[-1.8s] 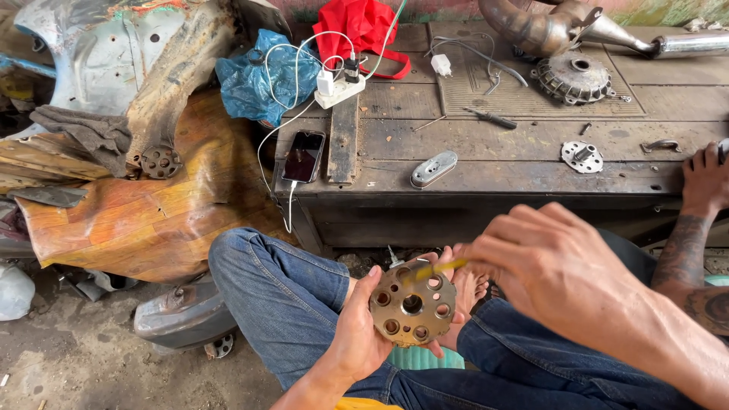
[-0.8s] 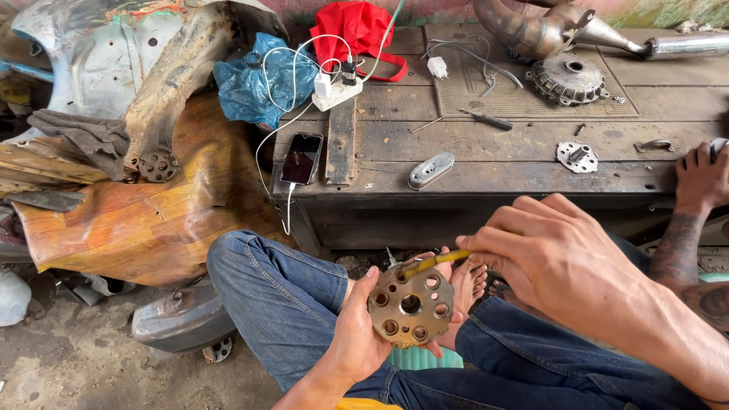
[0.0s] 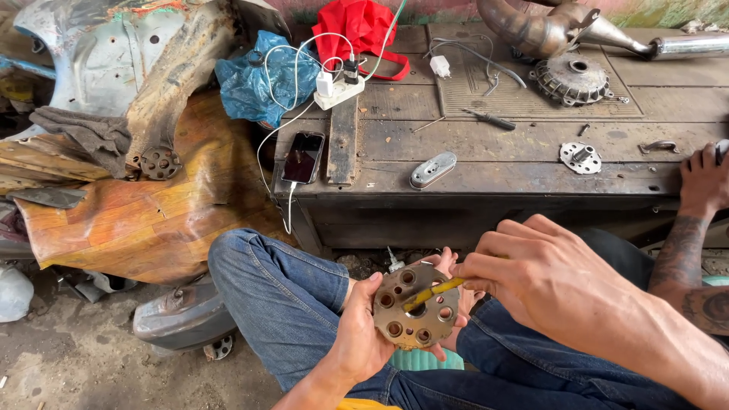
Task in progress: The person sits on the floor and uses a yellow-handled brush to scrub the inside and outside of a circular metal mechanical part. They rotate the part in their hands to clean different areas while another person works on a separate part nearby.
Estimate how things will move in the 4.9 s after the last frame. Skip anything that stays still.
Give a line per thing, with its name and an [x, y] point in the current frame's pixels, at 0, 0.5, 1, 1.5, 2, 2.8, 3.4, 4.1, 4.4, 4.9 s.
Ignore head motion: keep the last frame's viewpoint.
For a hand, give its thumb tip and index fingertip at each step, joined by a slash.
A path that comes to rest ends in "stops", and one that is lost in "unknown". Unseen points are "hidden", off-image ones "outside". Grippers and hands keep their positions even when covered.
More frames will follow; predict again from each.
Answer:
round perforated metal clutch plate: [415, 305] [416, 304] [415, 305] [417, 296] [408, 275] [397, 271] [401, 281] [413, 287] stops
yellow-handled wire brush: [440, 288] [443, 277] [442, 250] [447, 248] [453, 224] [446, 230] [448, 239] [443, 267] [448, 246] [448, 239]
left hand: [378, 270]/[435, 262] [380, 270]/[429, 259] [374, 267]/[429, 267] [354, 256]/[412, 250] [320, 270]/[397, 226] [321, 288]/[372, 213] [341, 277]/[389, 225] [353, 279]/[405, 234] stops
right hand: [479, 273]/[465, 273] [474, 274]/[464, 264] [442, 264]/[467, 277] [444, 264]/[460, 279] [442, 250]/[448, 263] [434, 263]/[444, 277] [471, 244]/[477, 234] [464, 264]/[470, 256] [468, 259]/[469, 246] [473, 250]/[478, 241]

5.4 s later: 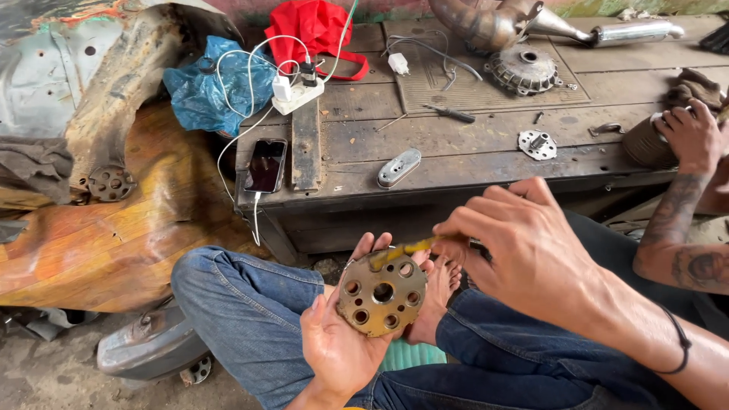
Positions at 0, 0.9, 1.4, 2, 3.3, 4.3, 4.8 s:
yellow-handled wire brush: [416, 247] [412, 246] [413, 245] [406, 266] [419, 290] [404, 272] [406, 279]
left hand: [322, 287]/[373, 238] [321, 289]/[369, 238] [324, 289]/[370, 239] [328, 286]/[375, 240] [348, 286]/[356, 238] [344, 277]/[385, 254] [338, 282]/[375, 259]
right hand: [435, 251]/[442, 242] [434, 253]/[439, 249] [439, 252]/[441, 249] [426, 262]/[437, 253] [425, 267]/[405, 259] [444, 276]/[419, 254] [448, 283]/[421, 263]

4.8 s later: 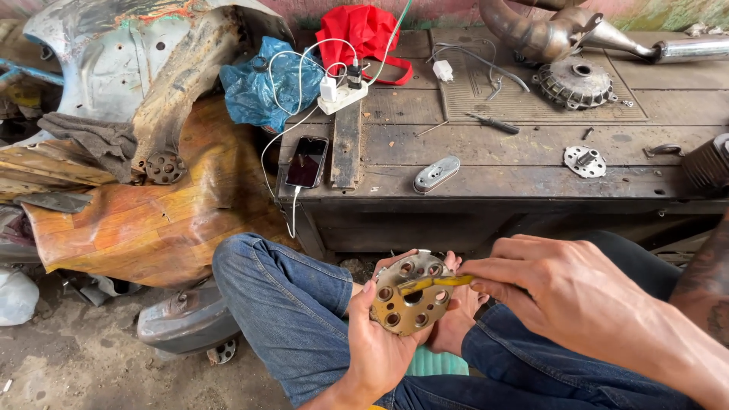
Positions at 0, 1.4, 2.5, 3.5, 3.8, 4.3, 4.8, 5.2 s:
round perforated metal clutch plate: [411, 293] [412, 297] [410, 287] [384, 268] [387, 269] [382, 273] stops
yellow-handled wire brush: [442, 281] [453, 280] [433, 290] [418, 256] [410, 259] [415, 270] [412, 280] [416, 264]
left hand: [374, 278]/[411, 259] [378, 300]/[415, 277] [364, 285]/[393, 247] [338, 260]/[389, 235] [341, 257]/[366, 224] [332, 266]/[357, 227] stops
right hand: [485, 289]/[459, 267] [502, 282]/[468, 266] [482, 287]/[451, 264] [482, 291]/[423, 249] [473, 295]/[417, 257] [476, 303]/[413, 261] [468, 308]/[408, 266] [472, 303]/[410, 269]

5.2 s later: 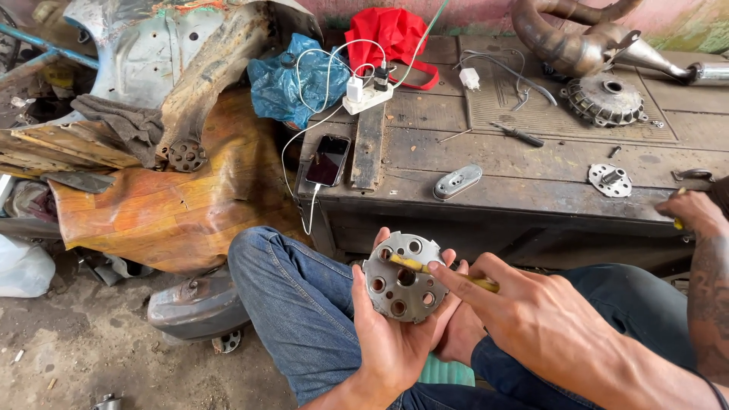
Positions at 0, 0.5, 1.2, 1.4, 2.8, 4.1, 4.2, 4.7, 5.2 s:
round perforated metal clutch plate: [406, 277] [405, 279] [404, 275] [404, 275] [403, 273] [400, 271] [398, 271] [403, 279] [401, 293]
yellow-handled wire brush: [440, 272] [443, 303] [445, 315] [448, 307] [451, 310] [445, 311] [459, 296] [512, 241] [500, 239]
left hand: [357, 264]/[385, 231] [357, 264]/[388, 229] [353, 262]/[384, 227] [355, 261]/[387, 227] [354, 260]/[384, 227] [351, 261]/[381, 225] [348, 261]/[378, 224] [353, 270]/[383, 228] [367, 302]/[381, 237]
right hand: [495, 317]/[434, 276] [487, 316]/[443, 297] [496, 325]/[441, 312] [494, 320]/[443, 311] [494, 321]/[446, 313] [486, 323]/[448, 314] [493, 309]/[457, 301] [512, 268]/[510, 236] [473, 285]/[484, 280]

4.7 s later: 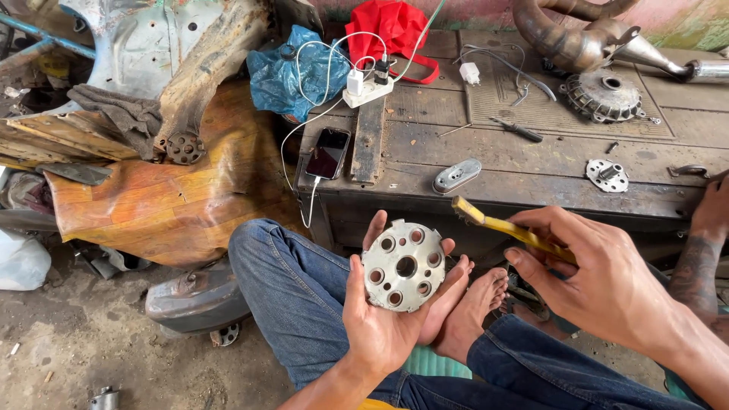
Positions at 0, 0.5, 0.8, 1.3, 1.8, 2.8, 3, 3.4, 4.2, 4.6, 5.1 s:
round perforated metal clutch plate: [404, 266] [403, 279] [437, 289] [438, 294] [393, 325] [417, 374] [423, 375] [426, 374] [427, 371] [432, 373] [447, 392]
yellow-handled wire brush: [513, 230] [501, 228] [482, 231] [493, 216] [463, 281] [457, 340] [426, 383] [443, 363] [439, 366] [437, 399] [448, 394]
left hand: [355, 258]/[385, 217] [369, 288]/[383, 225] [474, 339]/[419, 250] [369, 251]/[446, 237] [337, 294]/[407, 251] [370, 340]/[450, 291] [372, 333]/[461, 296] [350, 324]/[461, 295] [342, 322]/[464, 294] [346, 313]/[479, 302] [365, 316]/[493, 320]
right hand: [512, 256]/[510, 226] [474, 273]/[484, 268] [462, 284]/[472, 272] [472, 276]/[473, 261] [510, 307]/[487, 271] [478, 358]/[473, 316] [453, 390]/[458, 371] [454, 382]/[468, 378] [447, 387]/[460, 378] [451, 399]/[454, 392] [488, 397]/[456, 395]

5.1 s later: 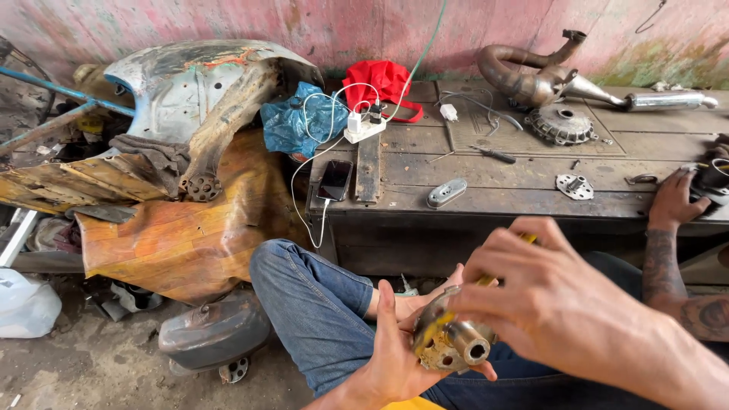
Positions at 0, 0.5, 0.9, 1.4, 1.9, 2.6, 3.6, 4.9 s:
round perforated metal clutch plate: [453, 333] [455, 334] [456, 336] [453, 333] [454, 336] [454, 332] [445, 324] [442, 320]
yellow-handled wire brush: [452, 311] [464, 291] [456, 298] [450, 309] [453, 311] [467, 278] [454, 280] [461, 282]
left hand: [382, 280]/[483, 274] [380, 281]/[479, 267] [382, 279]/[478, 261] [384, 280]/[471, 263] [391, 280]/[496, 280] [384, 284]/[483, 263] [371, 278]/[480, 285] [384, 274]/[469, 264]
right hand: [482, 311]/[458, 307] [486, 305]/[462, 296] [483, 311]/[459, 305] [472, 305]/[453, 311] [471, 304]/[459, 309] [482, 286]/[469, 281] [472, 285]/[455, 285] [483, 280]/[462, 283]

